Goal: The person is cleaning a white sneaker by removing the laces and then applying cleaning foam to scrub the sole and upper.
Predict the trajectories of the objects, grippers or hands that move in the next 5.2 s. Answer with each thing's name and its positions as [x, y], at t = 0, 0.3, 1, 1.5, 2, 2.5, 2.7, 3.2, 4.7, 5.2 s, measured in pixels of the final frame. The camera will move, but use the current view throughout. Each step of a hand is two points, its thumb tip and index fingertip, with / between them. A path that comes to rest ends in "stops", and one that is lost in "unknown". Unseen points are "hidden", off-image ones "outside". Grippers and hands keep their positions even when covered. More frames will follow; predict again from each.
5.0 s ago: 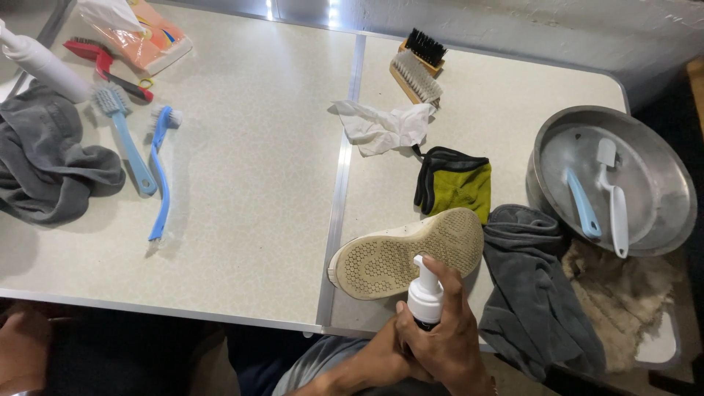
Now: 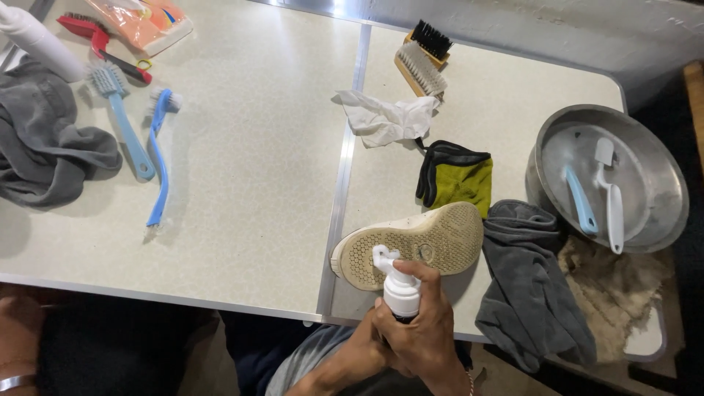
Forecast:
black foam bottle with white pump: [401, 295] [405, 295] [453, 287] [490, 110] [474, 109] stops
right hand: [380, 304]/[402, 265] [390, 312]/[402, 262] [429, 288]/[460, 229] [475, 105]/[504, 91] [496, 122]/[524, 102] [601, 209]/[619, 218] [581, 208]/[597, 212] [592, 203]/[607, 207] [640, 255]/[639, 264] [631, 264]/[627, 275]

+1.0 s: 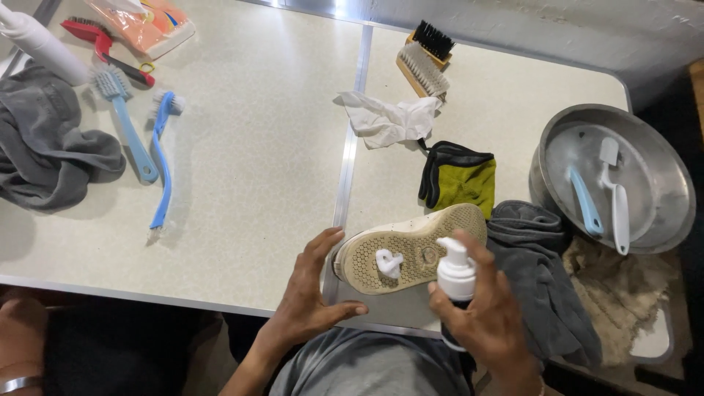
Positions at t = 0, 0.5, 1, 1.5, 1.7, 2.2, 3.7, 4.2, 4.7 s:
black foam bottle with white pump: [455, 288] [491, 111] [474, 110] stops
black long-handled brush: hidden hidden hidden hidden hidden hidden [628, 236] [630, 238] [647, 249]
left hand: [367, 309]/[341, 234] [381, 298]/[360, 235] [378, 302]/[362, 233] [379, 300]/[364, 233] [381, 299]/[365, 232] [379, 299]/[364, 231] [383, 297]/[361, 234] stops
right hand: [431, 289]/[462, 230] [475, 105]/[504, 91] [496, 122]/[524, 103] [604, 209]/[622, 218] [584, 208]/[600, 212] [594, 203]/[610, 206] [644, 254]/[643, 264] [634, 264]/[630, 276] [638, 262]/[646, 267]

